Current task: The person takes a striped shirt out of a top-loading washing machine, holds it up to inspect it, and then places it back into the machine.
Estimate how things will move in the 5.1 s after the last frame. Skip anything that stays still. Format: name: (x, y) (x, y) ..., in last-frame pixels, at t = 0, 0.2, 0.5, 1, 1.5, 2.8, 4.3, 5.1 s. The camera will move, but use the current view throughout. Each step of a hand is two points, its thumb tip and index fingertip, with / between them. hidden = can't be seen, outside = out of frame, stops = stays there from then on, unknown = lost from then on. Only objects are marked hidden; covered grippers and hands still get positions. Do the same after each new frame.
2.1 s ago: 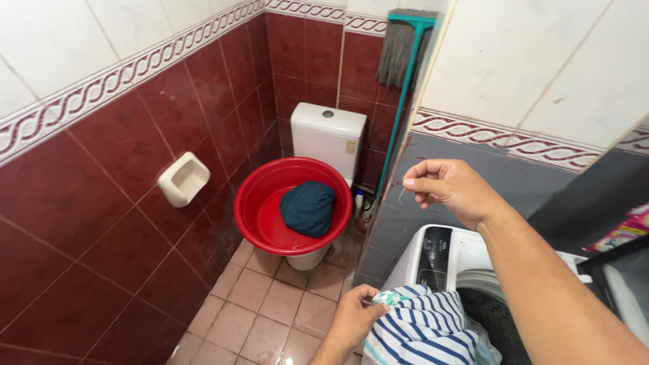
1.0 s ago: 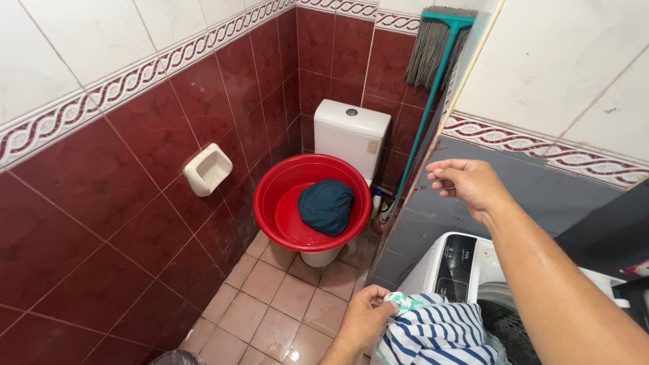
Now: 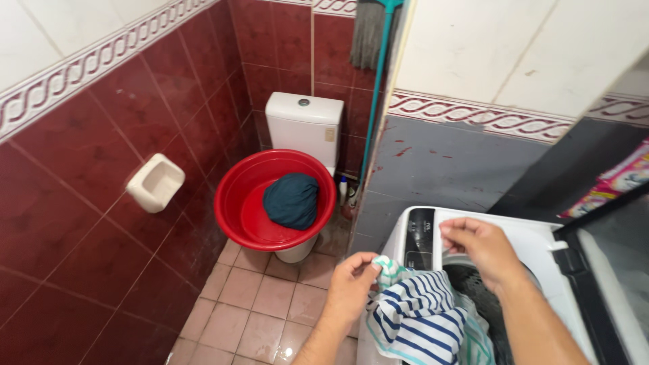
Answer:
navy, teal and white striped shirt: (421, 316) (432, 316) (451, 310) (476, 280) (530, 275) (572, 298) (486, 300) (531, 314)
left hand: (376, 266)/(382, 261) (394, 258)/(400, 253) (430, 233)/(434, 226) (530, 155)/(534, 145) (459, 174)/(469, 165) (492, 190)/(496, 181) (432, 201)/(430, 196) (441, 244)/(461, 208)
right hand: (447, 230)/(441, 230) (469, 259)/(460, 256) (497, 271)/(485, 264) (468, 300)/(482, 266) (647, 269)/(639, 260) outside (583, 362)/(583, 346) outside

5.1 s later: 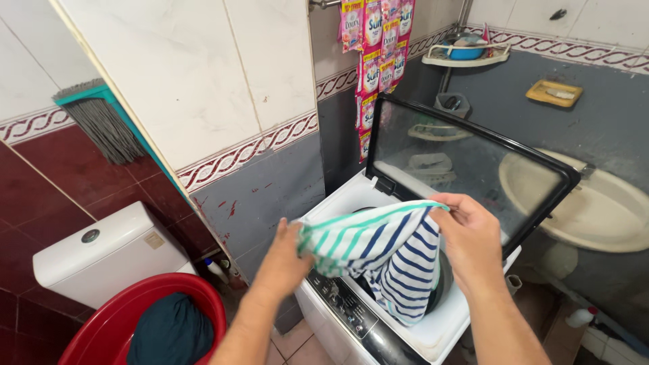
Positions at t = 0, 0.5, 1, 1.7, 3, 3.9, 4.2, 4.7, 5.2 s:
navy, teal and white striped shirt: (385, 251) (376, 262) (343, 251) (345, 230) (348, 227) (371, 255) (377, 265) (529, 270) (570, 306)
left hand: (311, 258)/(301, 221) (357, 232)/(354, 220) (322, 215)/(326, 207) (276, 214)/(276, 208) (283, 217)/(283, 208) (315, 234)/(307, 221) (390, 228)/(390, 199) (381, 248)/(380, 240) (422, 299)/(428, 287)
right hand: (432, 211)/(429, 199) (386, 223)/(385, 194) (382, 280)/(379, 266) (430, 166)/(423, 160) (421, 182)/(409, 174) (429, 224)/(420, 215) (401, 267)/(401, 225) (614, 245)/(602, 233) (643, 281)/(598, 273)

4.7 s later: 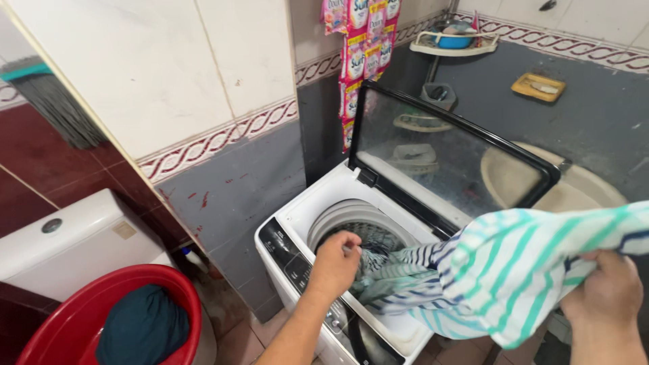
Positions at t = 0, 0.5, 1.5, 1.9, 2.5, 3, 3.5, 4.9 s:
navy, teal and white striped shirt: (507, 272) (546, 311) (456, 256) (450, 260) (431, 223) (430, 253) (430, 200) (326, 301)
left hand: (358, 250)/(358, 241) (401, 299)/(407, 287) (329, 189)/(324, 173) (293, 195)/(296, 194) (325, 102)/(318, 64) (254, 181)/(263, 172) unknown
right hand: (591, 248)/(580, 236) (620, 292)/(576, 281) (541, 255)/(548, 248) (528, 254)/(528, 239) (505, 235)/(508, 216) (508, 243)/(500, 232) (520, 232)/(516, 214) (304, 245)/(304, 230)

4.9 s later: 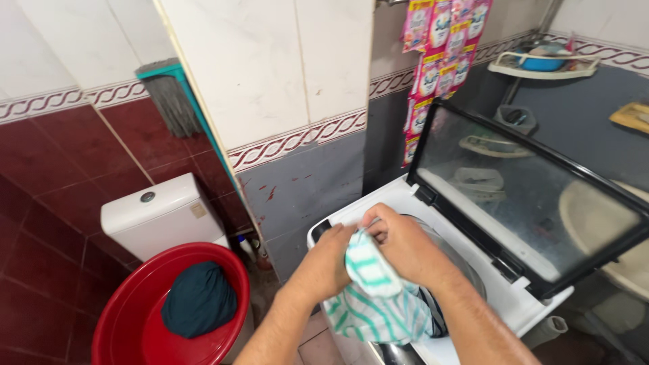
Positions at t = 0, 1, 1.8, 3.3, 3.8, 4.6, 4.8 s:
navy, teal and white striped shirt: (377, 299) (365, 267) (341, 268) (372, 254) (396, 240) (362, 274) (404, 290)
left hand: (358, 263)/(357, 221) (288, 248)/(288, 240) (276, 241)/(273, 233) (288, 236)/(287, 228) (300, 232)/(297, 219) (317, 255)/(314, 246) (399, 301)/(389, 279)
right hand: (364, 242)/(364, 228) (470, 229)/(465, 229) (440, 302)/(440, 286) (504, 218)/(494, 218) (533, 169)/(516, 162) (464, 300)/(459, 280) (451, 295)/(428, 277)

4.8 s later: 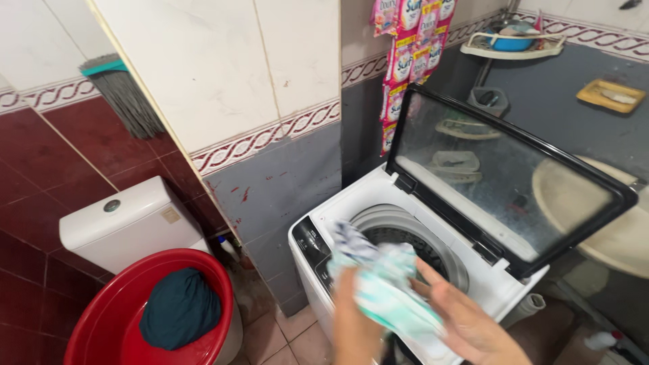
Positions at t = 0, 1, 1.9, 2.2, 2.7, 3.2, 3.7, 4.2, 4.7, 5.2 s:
navy, teal and white striped shirt: (385, 284) (555, 337) (493, 262) (491, 299) (474, 293) (450, 201) (428, 296) (380, 304) (363, 292) (347, 295)
left hand: (382, 295)/(370, 274) (418, 309)/(429, 299) (377, 107)/(382, 100) (350, 223)/(340, 223) (363, 182)/(361, 182) unknown
right hand: (432, 286)/(409, 268) outside (601, 296)/(602, 267) (589, 311)/(590, 284) (542, 292)/(534, 271) (585, 202)/(592, 182) (485, 306)/(476, 280) (390, 308)/(390, 285) (341, 300)/(332, 289) (407, 304)/(401, 293)

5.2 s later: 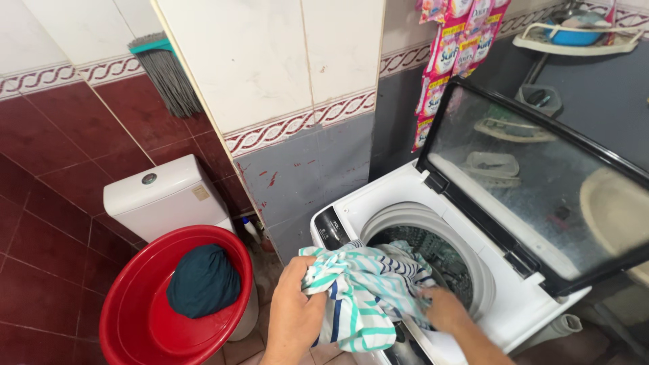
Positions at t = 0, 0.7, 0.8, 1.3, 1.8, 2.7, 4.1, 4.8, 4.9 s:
navy, teal and white striped shirt: (367, 289) (432, 237) (422, 244) (385, 288) (439, 246) (387, 302) (424, 264) (387, 299) (384, 299)
left hand: (319, 284)/(318, 262) (317, 264)/(312, 247) (317, 267)/(314, 249) (314, 276)/(312, 259) (324, 268)/(315, 253) (318, 295)/(311, 274) (320, 289)/(310, 270) (358, 321)/(345, 277) (361, 331)/(352, 279)
right hand: (427, 305)/(422, 293) (602, 144)/(597, 131) (560, 168)/(551, 159) (502, 260)/(497, 262) (585, 172)/(567, 165) (479, 320)/(487, 309) (580, 208)/(579, 204) (364, 308)/(366, 298) (361, 308)/(362, 302)

